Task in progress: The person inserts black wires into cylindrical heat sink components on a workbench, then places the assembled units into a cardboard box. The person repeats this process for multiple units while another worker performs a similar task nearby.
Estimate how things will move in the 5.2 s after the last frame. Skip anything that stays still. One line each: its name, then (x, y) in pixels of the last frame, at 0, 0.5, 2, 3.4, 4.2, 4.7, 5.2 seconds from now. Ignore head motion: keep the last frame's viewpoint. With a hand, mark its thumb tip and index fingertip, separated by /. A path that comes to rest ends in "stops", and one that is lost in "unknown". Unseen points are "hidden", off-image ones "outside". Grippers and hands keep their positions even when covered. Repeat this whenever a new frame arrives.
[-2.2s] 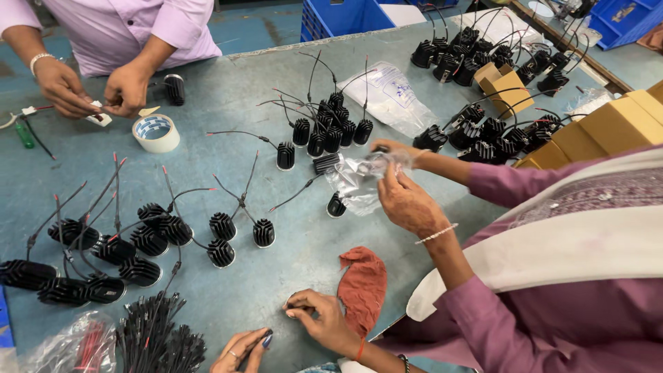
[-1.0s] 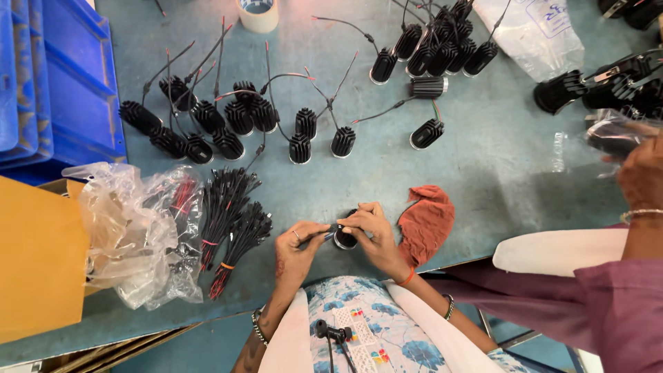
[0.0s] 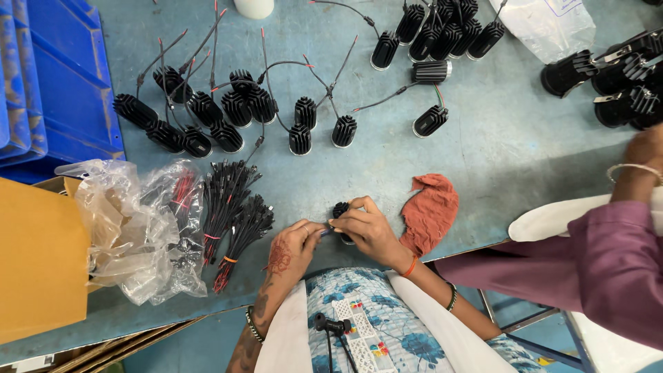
black finned cylindrical heat sink: (344, 221) (339, 218) (336, 220) (332, 124) stops
black finned cylindrical heat sink: (430, 121) (430, 121) (430, 121) (430, 121) (381, 172) (363, 188) (343, 206)
black wire with red tip: (322, 230) (319, 231) (320, 226) (312, 162) stops
left hand: (318, 232)/(323, 227) (313, 233)/(320, 229) (320, 231)/(321, 226) (259, 229)/(261, 219) (250, 230)/(245, 221) (256, 237)/(250, 229) (246, 252)/(249, 240)
right hand: (342, 231)/(333, 222) (336, 235)/(329, 226) (341, 231)/(332, 214) (355, 142)/(351, 113) (374, 180)/(385, 157) (337, 224)/(310, 202) (278, 245)/(264, 243)

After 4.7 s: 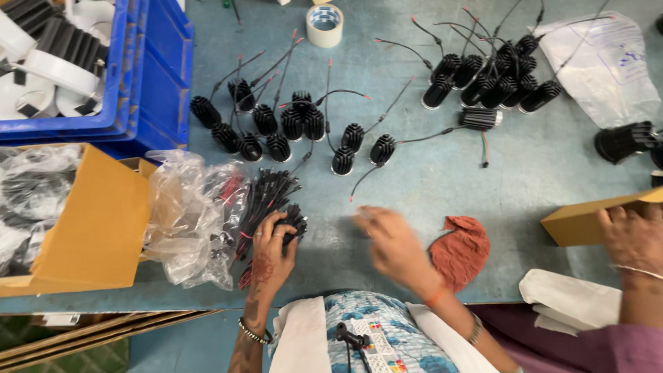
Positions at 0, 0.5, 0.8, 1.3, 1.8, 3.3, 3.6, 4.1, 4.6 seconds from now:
black finned cylindrical heat sink: (405, 214) (384, 227) (384, 227) (384, 227) (382, 227) (377, 236) (376, 236) hidden hidden
black wire with red tip: hidden (290, 246) (318, 244) (349, 253) (333, 250) (344, 245) stops
left hand: (295, 241)/(292, 232) (282, 252)/(287, 242) (295, 252)/(291, 231) (354, 253)/(360, 242) (344, 247)/(347, 240) (351, 248)/(356, 239) (347, 247)/(353, 242) stops
right hand: (377, 242)/(356, 217) (315, 252)/(303, 247) (351, 250)/(345, 245) (375, 249)/(379, 240) (386, 234)/(384, 220) (367, 249)/(365, 242) (366, 250)/(363, 242) (361, 251)/(359, 243) (362, 252)/(359, 247)

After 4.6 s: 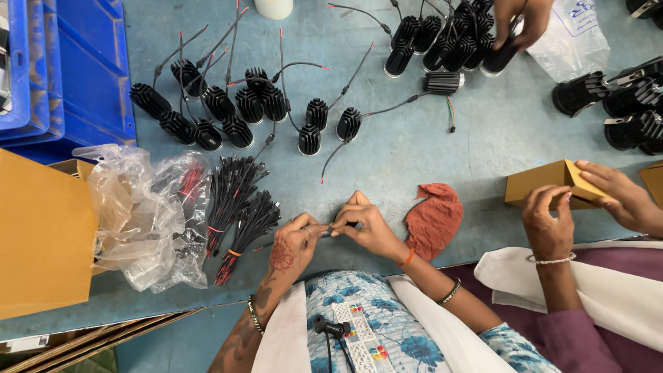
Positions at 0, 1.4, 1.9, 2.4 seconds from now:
black finned cylindrical heat sink: (349, 124) (349, 124) (349, 124) (327, 118)
black finned cylindrical heat sink: hidden (283, 154) (283, 157) (295, 145)
black wire with red tip: (319, 232) (256, 144) (256, 147) (266, 142)
left hand: (319, 231)/(326, 227) (268, 249)/(269, 234) (282, 234)/(269, 210) (300, 159)/(281, 141)
right hand: (335, 233)/(331, 228) (273, 166)/(277, 133) (310, 179)/(337, 148) (308, 155)/(340, 101)

